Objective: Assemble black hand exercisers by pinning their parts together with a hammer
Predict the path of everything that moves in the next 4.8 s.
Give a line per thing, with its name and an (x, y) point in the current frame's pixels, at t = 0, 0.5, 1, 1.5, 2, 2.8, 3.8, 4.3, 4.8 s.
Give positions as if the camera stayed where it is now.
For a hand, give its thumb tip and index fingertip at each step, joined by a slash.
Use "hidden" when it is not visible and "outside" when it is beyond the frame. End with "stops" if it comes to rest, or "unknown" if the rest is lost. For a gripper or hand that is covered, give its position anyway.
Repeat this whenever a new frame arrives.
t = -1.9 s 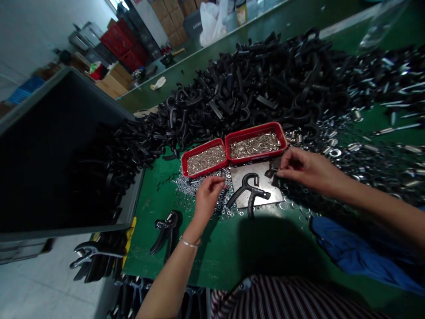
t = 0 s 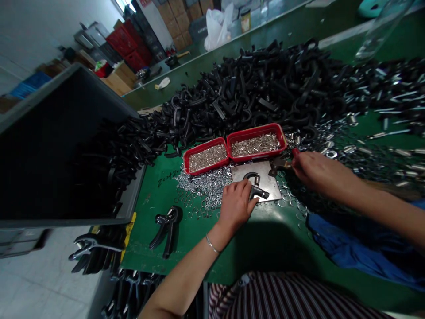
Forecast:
wooden-handled hammer: (332, 179) (335, 176) (303, 184) (327, 202) (326, 207) stops
red-handled screwdriver: (296, 154) (296, 154) (296, 154) (296, 154) (293, 155) (254, 163) (255, 162) (250, 171) (254, 177)
left hand: (257, 196)/(253, 185) (253, 198)/(253, 185) (252, 196)/(240, 172) (250, 188)/(240, 170) (252, 195)/(245, 183) (248, 191)/(241, 181) stops
right hand: (292, 170)/(295, 167) (296, 175)/(299, 171) (279, 184)/(272, 175) (301, 186)/(303, 191) (292, 158)/(304, 161) (254, 164)/(255, 167) (253, 164)/(256, 165) (245, 176)/(249, 172) (248, 183)/(250, 182)

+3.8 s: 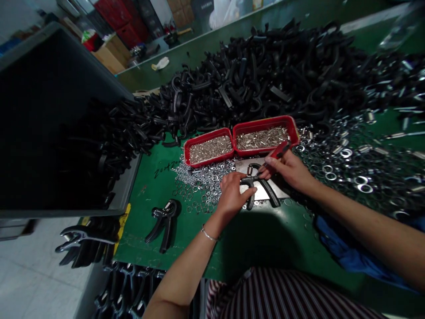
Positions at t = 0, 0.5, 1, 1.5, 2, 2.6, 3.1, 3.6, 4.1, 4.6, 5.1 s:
red-handled screwdriver: (274, 156) (264, 166) (270, 174) (304, 163) (328, 156) stops
left hand: (256, 189)/(248, 178) (256, 189)/(248, 177) (255, 187)/(249, 177) (214, 155)/(216, 153) (197, 151)/(199, 150) (198, 147)/(200, 148) (250, 178)/(249, 179) (259, 179)/(253, 178) (256, 178)/(251, 178) (256, 182)/(256, 179) (256, 188)/(254, 178)
right hand: (266, 158)/(267, 160) (255, 171)/(259, 167) (260, 180)/(262, 178) (303, 148)/(317, 147) (222, 146)/(224, 147) (222, 140)/(221, 140) (275, 167)/(278, 166) (274, 171)/(276, 174) (268, 177)/(268, 180) (259, 175)/(260, 177) (258, 180)/(259, 178)

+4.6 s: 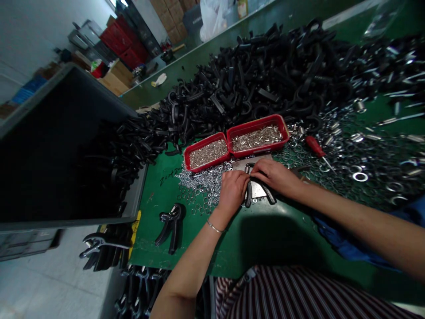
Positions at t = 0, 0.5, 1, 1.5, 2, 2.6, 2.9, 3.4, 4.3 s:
wooden-handled hammer: (319, 186) (319, 186) (329, 191) (345, 184) (306, 194) (318, 199) (322, 200) (331, 195) (301, 164)
left hand: (250, 181)/(250, 177) (252, 186)/(248, 176) (234, 172)/(234, 166) (202, 154)/(203, 157) (204, 152)/(201, 157) (234, 161)/(236, 161) (250, 163)/(252, 164) (252, 166)/(252, 167) (255, 188)/(254, 180)
right hand: (252, 174)/(253, 175) (252, 178)/(254, 176) (278, 174)/(274, 172) (308, 180)/(320, 180) (263, 181)/(273, 188) (288, 162)/(282, 179) (296, 162)/(288, 178) (291, 170)/(284, 171) (260, 163)/(263, 166)

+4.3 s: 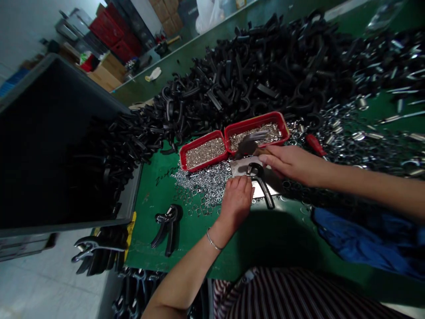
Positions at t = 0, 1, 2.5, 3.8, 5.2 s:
black hand exerciser: (258, 182) (212, 202) (165, 226) stops
wooden-handled hammer: (302, 165) (319, 176) (339, 188) stops
metal spring with adjusting screw: hidden hidden (371, 118) (255, 192) (255, 178)
left hand: (254, 188)/(253, 181) (204, 211)/(202, 207) (208, 209)/(212, 208) (254, 194)/(251, 190) (132, 155)/(139, 151)
right hand: (260, 163)/(263, 166) (289, 176)/(288, 164) (363, 124)/(372, 120) (258, 188)/(256, 188) (252, 181)/(255, 177)

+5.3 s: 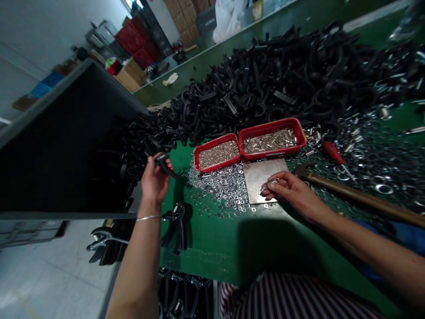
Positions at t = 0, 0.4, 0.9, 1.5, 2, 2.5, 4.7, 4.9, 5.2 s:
black exerciser handle piece: (166, 167) (254, 206) (273, 226) (219, 211) (255, 199) (261, 200) (260, 201) (261, 201) (259, 198)
metal spring with adjusting screw: (273, 183) (272, 189) (270, 200) (206, 198) (242, 190) (247, 186) (244, 182) (246, 183) (248, 184)
left hand: (154, 157)/(162, 155) (257, 199)/(255, 194) (281, 218)/(285, 221) (216, 198)/(217, 199) (252, 189)/(255, 189) (261, 188)/(261, 190) (254, 184)/(256, 189) unknown
right hand: (269, 184)/(272, 181) (270, 191)/(272, 186) (270, 205)/(269, 204) (238, 210)/(241, 210) (264, 195)/(260, 195) (267, 203)/(261, 195) (274, 200)/(269, 195) (269, 200)/(269, 198) (265, 193)/(269, 207)

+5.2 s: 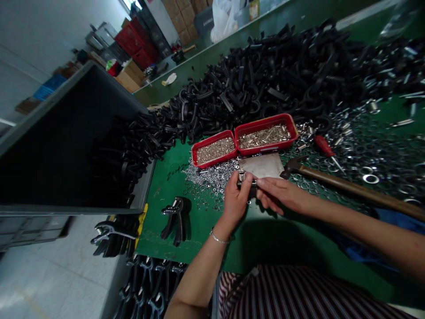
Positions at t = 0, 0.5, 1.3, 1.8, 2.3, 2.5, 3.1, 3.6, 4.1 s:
wooden-handled hammer: (349, 188) (349, 188) (349, 188) (349, 188) (349, 188) (356, 188) (352, 179) (345, 179) (328, 182)
black exerciser handle piece: (252, 189) (252, 188) (250, 189) (252, 182) (253, 176) (253, 176) (259, 176) stops
metal spring with adjusting screw: (242, 176) (241, 176) (237, 178) (271, 170) stops
left hand: (250, 175)/(249, 180) (249, 176)/(250, 181) (244, 176)/(246, 177) (274, 172)/(269, 168) (250, 141)/(252, 144) (252, 132)/(255, 132) (261, 164)/(257, 169) (272, 180)/(262, 157) (269, 187)/(256, 157)
right hand: (256, 182)/(260, 197) (255, 183)/(254, 198) (253, 189)/(255, 194) (278, 201)/(275, 204) unknown

